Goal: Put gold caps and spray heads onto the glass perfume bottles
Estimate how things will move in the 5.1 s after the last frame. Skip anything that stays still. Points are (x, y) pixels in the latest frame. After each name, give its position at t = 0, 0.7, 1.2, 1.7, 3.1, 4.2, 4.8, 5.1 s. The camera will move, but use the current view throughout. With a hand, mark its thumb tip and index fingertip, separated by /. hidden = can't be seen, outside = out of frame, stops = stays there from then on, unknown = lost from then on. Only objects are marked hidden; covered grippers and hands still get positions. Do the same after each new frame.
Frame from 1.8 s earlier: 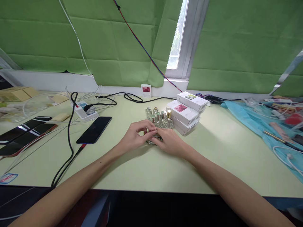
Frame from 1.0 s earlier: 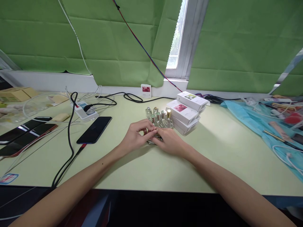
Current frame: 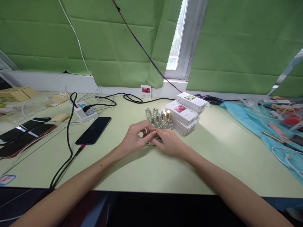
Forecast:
gold cylindrical cap: hidden hidden hidden hidden (135, 129) (140, 129) (143, 129) (148, 125)
left hand: (156, 131)/(154, 134) (157, 132)/(156, 131) (156, 133)/(156, 131) (156, 135)/(156, 130) (141, 130)/(140, 129) (146, 126)/(148, 125) (147, 127)/(150, 125) (148, 124)/(151, 123)
right hand: (151, 139)/(151, 138) (151, 139)/(152, 139) (152, 139)/(151, 138) (153, 139)/(154, 139) (150, 136)/(159, 138) (149, 138)/(155, 132) (148, 135)/(155, 129) (155, 126)/(157, 126)

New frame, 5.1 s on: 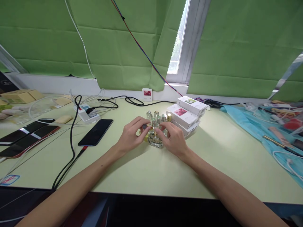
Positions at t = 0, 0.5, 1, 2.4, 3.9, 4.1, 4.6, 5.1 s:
gold cylindrical cap: (150, 127) (154, 128) (154, 129) (160, 122) (159, 127) stops
left hand: (149, 127)/(152, 125) (151, 130)/(154, 130) (152, 130)/(154, 128) (157, 137)/(156, 126) (160, 138)/(160, 127) (159, 138)/(159, 132) (158, 138)/(158, 134) (157, 137)/(157, 135)
right hand: (156, 129)/(158, 128) (157, 130)/(155, 126) (159, 129)/(155, 129) (162, 126)/(161, 123) (159, 130)/(154, 125) (159, 130)/(154, 126) (157, 131)/(152, 127) (157, 132)/(153, 128)

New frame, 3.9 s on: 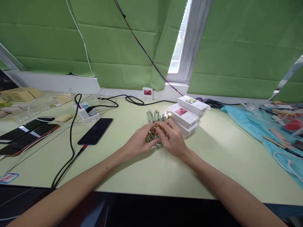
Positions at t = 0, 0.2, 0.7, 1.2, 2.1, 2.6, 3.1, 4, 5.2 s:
left hand: (160, 138)/(161, 127) (159, 138)/(159, 132) (158, 137)/(158, 134) (157, 137)/(158, 134) (156, 136)/(157, 135) (156, 136)/(157, 135) (156, 137)/(156, 135) stops

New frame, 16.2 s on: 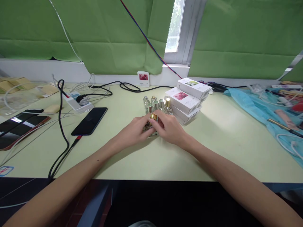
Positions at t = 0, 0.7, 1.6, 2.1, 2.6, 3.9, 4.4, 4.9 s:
left hand: (155, 127)/(156, 125) (155, 126)/(154, 128) (155, 126)/(152, 130) (153, 127)/(151, 131) (154, 127)/(151, 131) (154, 127)/(153, 131) (154, 127)/(148, 132) (156, 127)/(154, 129)
right hand: (151, 120)/(154, 123) (150, 120)/(156, 124) (149, 119)/(162, 125) (150, 120)/(159, 125) (152, 120)/(159, 125) (150, 121)/(153, 119) (151, 120)/(160, 124) (151, 118)/(160, 123)

